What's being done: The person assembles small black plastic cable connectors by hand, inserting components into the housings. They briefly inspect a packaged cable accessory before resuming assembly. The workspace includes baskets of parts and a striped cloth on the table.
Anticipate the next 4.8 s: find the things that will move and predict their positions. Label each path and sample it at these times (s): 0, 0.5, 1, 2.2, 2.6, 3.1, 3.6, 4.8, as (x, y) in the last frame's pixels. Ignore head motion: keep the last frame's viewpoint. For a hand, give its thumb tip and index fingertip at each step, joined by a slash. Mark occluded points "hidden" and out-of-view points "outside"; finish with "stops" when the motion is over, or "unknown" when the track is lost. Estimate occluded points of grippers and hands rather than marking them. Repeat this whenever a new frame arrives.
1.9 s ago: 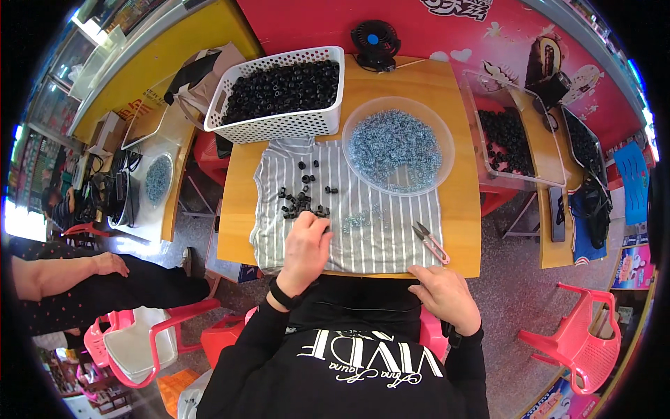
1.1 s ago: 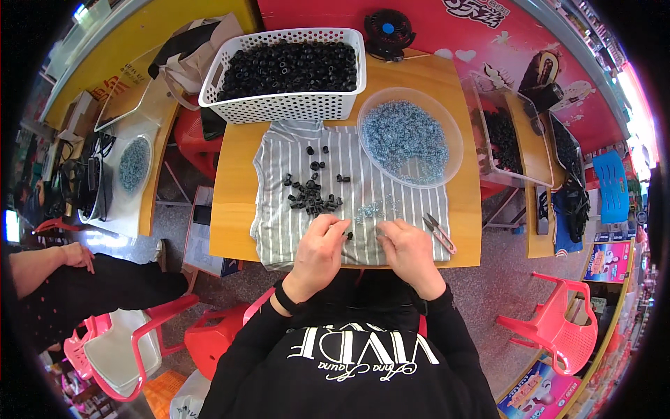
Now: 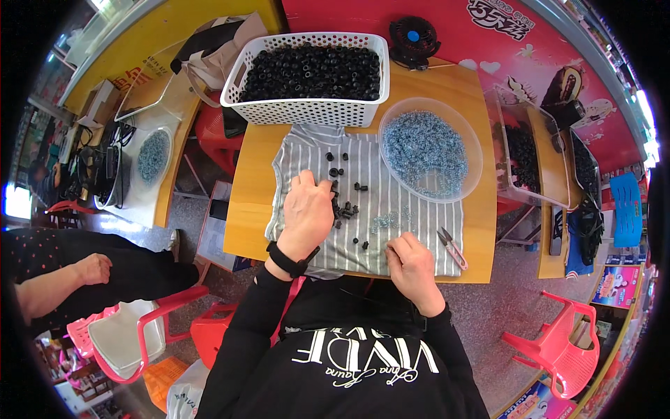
black connector housing: hidden (347, 231) (363, 255) (350, 260) (346, 255) (352, 255) stops
small black connector insert: (364, 245) (364, 245) (364, 245) (364, 245) (364, 246) (364, 261) (363, 266) (367, 260)
left hand: (328, 196)/(324, 186) (348, 239)/(354, 227) (354, 258)/(364, 247) (342, 260)/(354, 250) (339, 257)/(350, 248) (344, 255)/(355, 246) stops
right hand: (391, 252)/(393, 250) (394, 253)/(394, 249) (376, 259)/(375, 255) (374, 257)/(378, 251) (366, 251)/(370, 248) (372, 265)/(365, 253) (371, 269)/(363, 251) (370, 264)/(370, 260)

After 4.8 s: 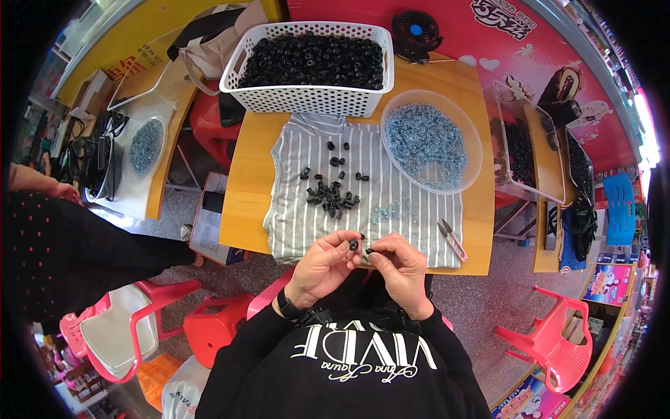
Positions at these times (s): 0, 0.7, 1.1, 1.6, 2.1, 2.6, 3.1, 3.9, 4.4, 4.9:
black connector housing: (354, 245) (360, 249) (363, 252) (363, 254) (364, 261) (368, 260) hidden hidden hidden (378, 256)
left hand: (344, 242)/(357, 234) (350, 247)/(361, 238) (353, 251)/(363, 242) (355, 255)/(364, 247) (358, 258)/(366, 257) (365, 259)/(373, 254) (375, 242)/(381, 237) (372, 247)/(379, 241) (373, 249)/(386, 223) (371, 253)/(381, 236)
right hand: (372, 255)/(372, 251) (370, 257)/(371, 253) (370, 258)/(371, 255) (366, 263)/(368, 257) (363, 268)/(362, 256) (366, 268)/(367, 255) (381, 261)/(385, 240) (377, 271)/(377, 250) (379, 261)/(384, 238) (373, 268)/(379, 247)

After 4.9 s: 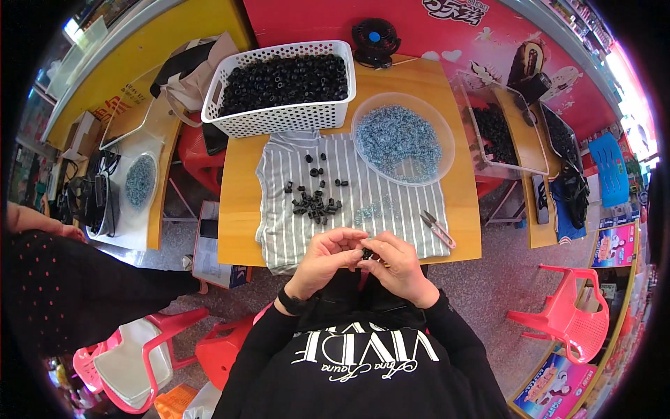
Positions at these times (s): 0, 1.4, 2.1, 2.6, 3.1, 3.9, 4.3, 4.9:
small black connector insert: (345, 236) (345, 236) (345, 236) (346, 235) hidden hidden (381, 241) (383, 239)
left hand: (358, 252)/(366, 235) (361, 262)/(369, 244) (325, 250)/(324, 238) outside (319, 256)/(317, 252) (323, 219)/(325, 209) (307, 216)/(307, 205) (310, 177)/(311, 166)
right hand: (363, 266)/(365, 244) (372, 269)/(375, 257) (406, 228)/(408, 216) (359, 247)/(355, 235) (365, 245)/(369, 243) (375, 245)/(375, 240) (377, 246)/(378, 241) (377, 244)/(383, 241)

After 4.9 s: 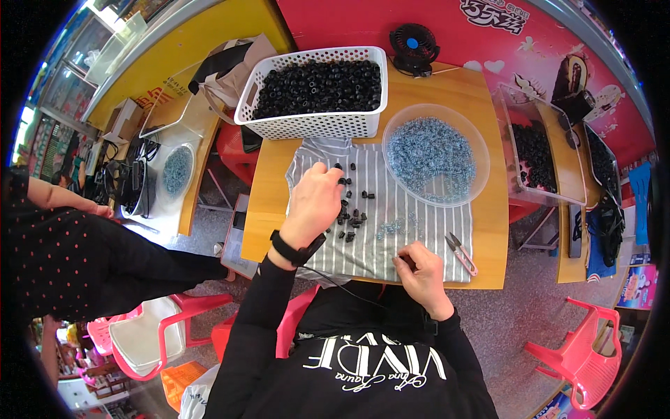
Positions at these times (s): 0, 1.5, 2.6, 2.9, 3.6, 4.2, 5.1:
small black connector insert: (402, 258) hidden hidden (402, 255) (396, 268) (388, 271) (389, 269)
black connector housing: (341, 181) (374, 253) (377, 261) (366, 252) (380, 261) (385, 266) (386, 266)
left hand: (337, 186)/(339, 176) (366, 250)/(378, 244) (366, 260)/(377, 253) (357, 253)/(369, 245) (372, 261)/(384, 254) stops
right hand: (398, 261)/(403, 258) (400, 250)/(401, 249) (380, 267)/(382, 261) (420, 259)/(420, 252) (397, 272)/(400, 266) (391, 273)/(390, 270) (389, 275)/(391, 268)

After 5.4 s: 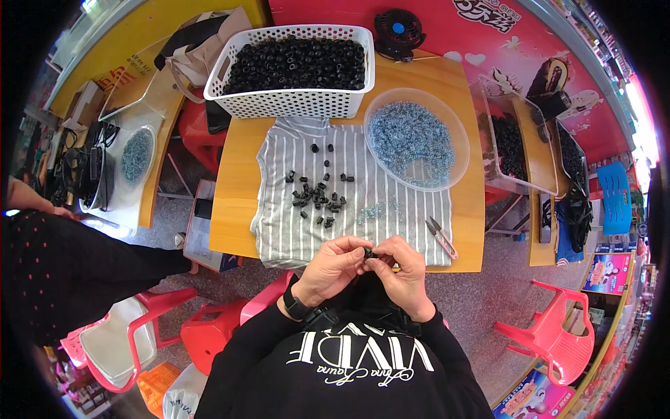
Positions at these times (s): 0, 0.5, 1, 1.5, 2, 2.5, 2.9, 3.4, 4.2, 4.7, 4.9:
black connector housing: (367, 252) (367, 252) (368, 255) (370, 260) (369, 263) hidden hidden hidden hidden (379, 240) (380, 240)
left hand: (357, 250)/(368, 243) (357, 250)/(367, 244) (358, 254)/(365, 248) (362, 259)/(368, 257) (361, 258)/(375, 242) (367, 262)/(378, 251) (377, 242)/(383, 229) (381, 249)/(381, 243) (377, 249)/(379, 243) (376, 245)/(382, 229) (377, 244)/(383, 227)
right hand: (372, 260)/(374, 254) (368, 264)/(374, 259) (367, 264)/(376, 265) (367, 268)/(379, 269) (362, 277)/(364, 257) (363, 280)/(366, 264) (381, 245)/(378, 235) (382, 252)/(378, 239) (381, 251)/(377, 240) (385, 251)/(383, 238) (384, 248)/(382, 238)

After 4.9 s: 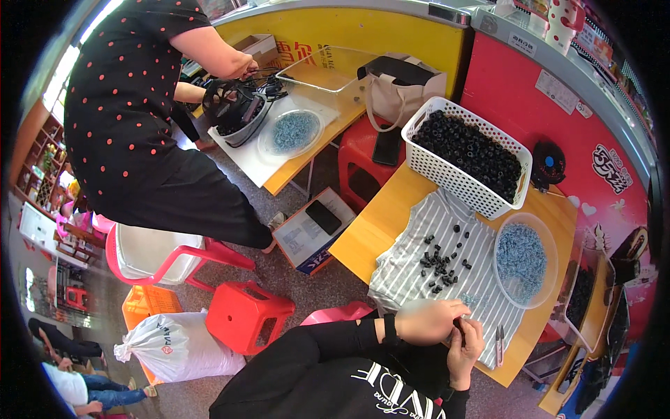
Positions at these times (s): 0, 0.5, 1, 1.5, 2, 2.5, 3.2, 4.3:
black connector housing: (457, 323) (457, 321) hidden hidden hidden hidden (482, 333) (477, 321)
left hand: (454, 325)/(467, 314) (454, 325)/(463, 319) (454, 325)/(457, 323) (454, 326)/(465, 319) (453, 337)/(469, 327) (448, 334)/(464, 327) (448, 314)/(453, 310) (449, 309)/(454, 306)
right hand: (456, 331)/(460, 322) (459, 327)/(461, 323) (459, 329)/(460, 329) (458, 326)/(462, 327) (454, 331)/(455, 337) (452, 336)/(454, 331) (474, 337)/(480, 327) (472, 324)/(476, 317)

